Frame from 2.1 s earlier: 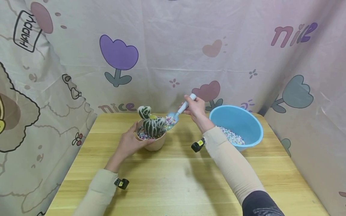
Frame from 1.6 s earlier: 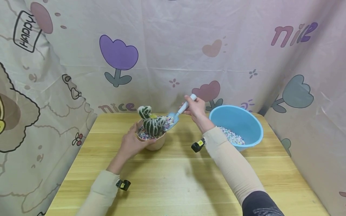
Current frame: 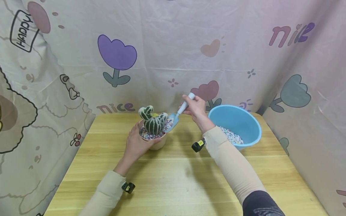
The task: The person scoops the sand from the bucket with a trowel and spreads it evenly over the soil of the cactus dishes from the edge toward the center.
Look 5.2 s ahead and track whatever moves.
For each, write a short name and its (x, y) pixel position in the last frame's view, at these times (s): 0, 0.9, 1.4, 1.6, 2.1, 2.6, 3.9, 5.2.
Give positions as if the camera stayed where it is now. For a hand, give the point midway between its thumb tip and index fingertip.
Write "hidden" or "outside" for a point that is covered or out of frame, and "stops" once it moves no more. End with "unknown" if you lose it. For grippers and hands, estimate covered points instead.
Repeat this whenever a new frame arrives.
light blue plastic trowel: (177, 114) (178, 115) (178, 115) (178, 114) (178, 114) (178, 113) (178, 113) (182, 109)
right hand: (180, 96) (182, 97) (181, 96) (181, 96) (181, 95) (180, 94) (178, 93) (185, 90)

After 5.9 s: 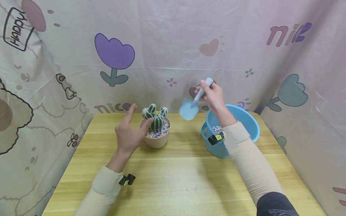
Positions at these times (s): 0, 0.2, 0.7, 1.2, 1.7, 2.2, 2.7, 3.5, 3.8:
light blue plastic trowel: (195, 101) (202, 98) (220, 96) (230, 101) (230, 109) (230, 116) (229, 117) (226, 123) (226, 124)
left hand: (140, 112) (147, 113) (174, 122) (190, 123) (201, 123) (206, 123) stops
right hand: (198, 82) (206, 77) (228, 76) (237, 81) (233, 93) (231, 102) (229, 105) (225, 110) (225, 110)

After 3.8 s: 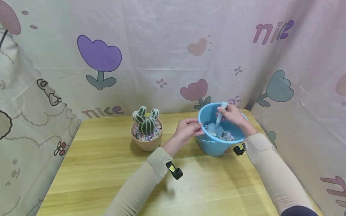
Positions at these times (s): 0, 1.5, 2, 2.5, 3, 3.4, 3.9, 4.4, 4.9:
light blue plastic trowel: (217, 122) (220, 125) (220, 125) (222, 121) (223, 118) (226, 116) (223, 112) (216, 110) (205, 107)
left hand: (199, 123) (199, 123) (199, 123) (199, 123) (199, 123) (199, 124) (198, 123) (185, 115) (170, 103)
right hand: (216, 109) (218, 110) (219, 108) (225, 103) (228, 102) (232, 100) (230, 97) (226, 94) (215, 92)

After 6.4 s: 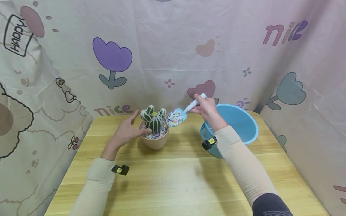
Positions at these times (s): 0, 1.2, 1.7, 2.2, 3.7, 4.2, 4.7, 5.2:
left hand: (140, 120) (143, 128) (144, 128) (146, 129) (148, 127) (146, 128) stops
right hand: (193, 96) (187, 98) stops

